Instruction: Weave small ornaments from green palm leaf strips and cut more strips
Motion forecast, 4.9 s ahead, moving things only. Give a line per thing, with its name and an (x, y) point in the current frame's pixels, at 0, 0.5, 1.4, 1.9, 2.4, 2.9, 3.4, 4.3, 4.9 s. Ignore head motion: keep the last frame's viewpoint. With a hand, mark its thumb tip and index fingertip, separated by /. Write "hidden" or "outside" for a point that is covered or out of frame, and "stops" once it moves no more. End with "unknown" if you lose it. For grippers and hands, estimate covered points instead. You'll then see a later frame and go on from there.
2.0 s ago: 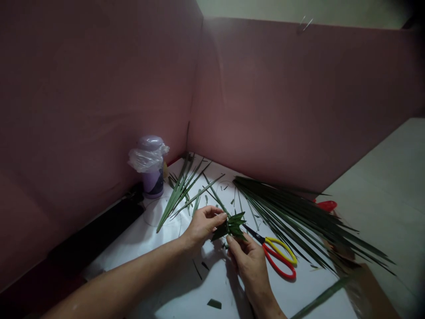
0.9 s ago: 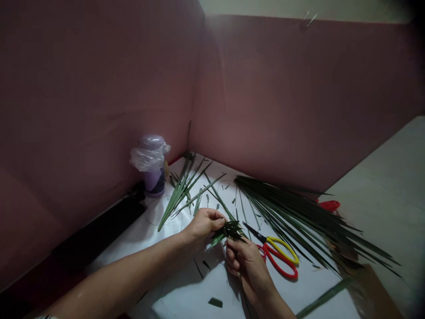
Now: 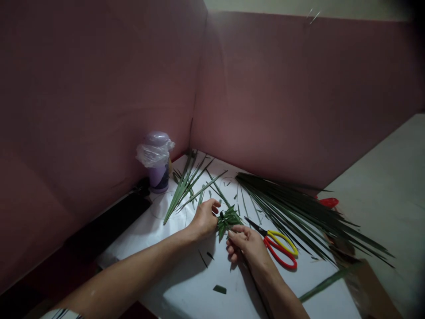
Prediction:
woven palm leaf ornament with long stem: (228, 220) (222, 220) (222, 223) (224, 221) (217, 218) (216, 221) (214, 228) (213, 231) (224, 230)
left hand: (215, 220)/(220, 208) (212, 213)/(217, 206) (215, 201)/(217, 200) (189, 227)/(188, 230) (193, 229)/(190, 228) (184, 253)/(180, 261) (185, 253)/(179, 260) (183, 255)/(180, 261) (180, 257)/(179, 262)
right hand: (227, 230)/(232, 231) (227, 235)/(228, 235) (231, 242)/(231, 252) (232, 237)/(234, 248) (225, 236)/(226, 246) (223, 245)/(224, 255) (222, 247)/(223, 258) (223, 255)/(222, 263) (229, 255)/(228, 262)

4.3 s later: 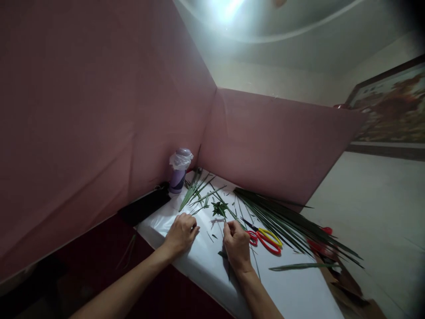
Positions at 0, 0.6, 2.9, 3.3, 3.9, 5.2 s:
woven palm leaf ornament with long stem: (220, 208) (227, 207) hidden (231, 196) (234, 204) (233, 196)
woven palm leaf ornament with thin stem: (198, 172) (198, 172) hidden (217, 179) (215, 210) (212, 208)

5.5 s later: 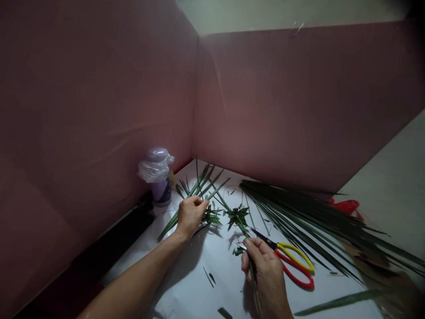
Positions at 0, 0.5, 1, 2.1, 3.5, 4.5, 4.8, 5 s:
left hand: (208, 201)/(205, 209) (208, 199)/(204, 207) (208, 199)/(204, 207) (209, 199)/(207, 198) (205, 196)/(202, 207) (209, 199)/(207, 204) stops

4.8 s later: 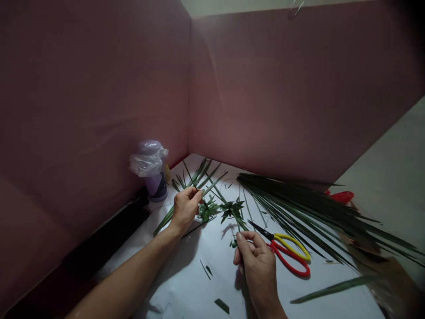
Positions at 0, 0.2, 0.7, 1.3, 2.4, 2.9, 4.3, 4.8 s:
woven palm leaf ornament with long stem: (232, 209) (230, 210) (231, 209) (232, 211) (227, 213) (223, 210) (228, 216) (233, 238)
left hand: (203, 191)/(202, 198) (203, 191)/(202, 199) (202, 190)/(203, 197) (207, 194)/(205, 203) (223, 212)/(221, 204) (219, 210)/(218, 203) (224, 215)/(221, 205) (234, 238)/(235, 224)
right hand: (238, 232)/(239, 240) (238, 232)/(238, 240) (238, 232)/(238, 240) (239, 233)/(239, 241) (228, 245)/(230, 250) (224, 244)/(228, 253) (242, 237)/(237, 239) (243, 236)/(241, 226)

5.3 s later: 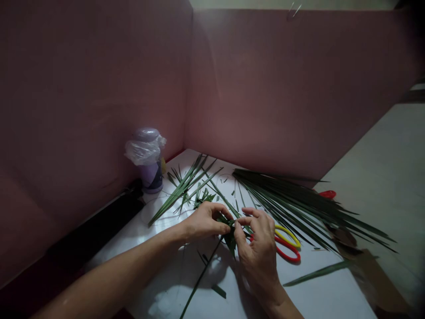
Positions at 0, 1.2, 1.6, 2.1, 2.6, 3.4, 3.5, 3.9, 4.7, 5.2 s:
woven palm leaf ornament with long stem: (230, 233) (231, 234) (231, 234) (229, 236) (231, 239) (231, 220) (232, 217) (234, 217) (233, 215) (236, 211)
left hand: (231, 229)/(234, 222) (234, 227)/(233, 225) (236, 228)/(234, 227) (233, 230)/(235, 231) (233, 236)/(234, 235) (225, 199)/(228, 207) (227, 202)/(227, 209) (229, 212)/(222, 216) (228, 208)/(220, 214) (228, 206)/(224, 212)
right hand: (240, 223)/(238, 225) (237, 224)/(235, 222) (238, 223)/(236, 226) (235, 224)/(235, 226) (236, 222)/(236, 229) (233, 220)/(234, 225) (235, 219)/(236, 225) (240, 216)/(239, 222) stops

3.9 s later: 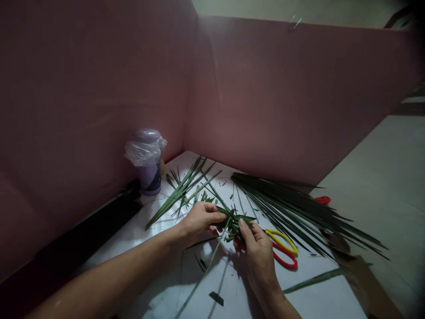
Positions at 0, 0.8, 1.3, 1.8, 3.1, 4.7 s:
woven palm leaf ornament with long stem: (233, 222) (233, 220) (235, 215) (240, 216) (216, 240) (226, 249)
left hand: (229, 216)/(221, 220) (228, 213)/(219, 219) (228, 211)/(224, 217) (233, 221)/(226, 235) (201, 242)/(194, 247) (197, 254)/(201, 255)
right hand: (240, 221)/(238, 227) (240, 220)/(239, 229) (238, 220)/(239, 230) (247, 217)/(246, 225) (267, 217)/(253, 219) unknown

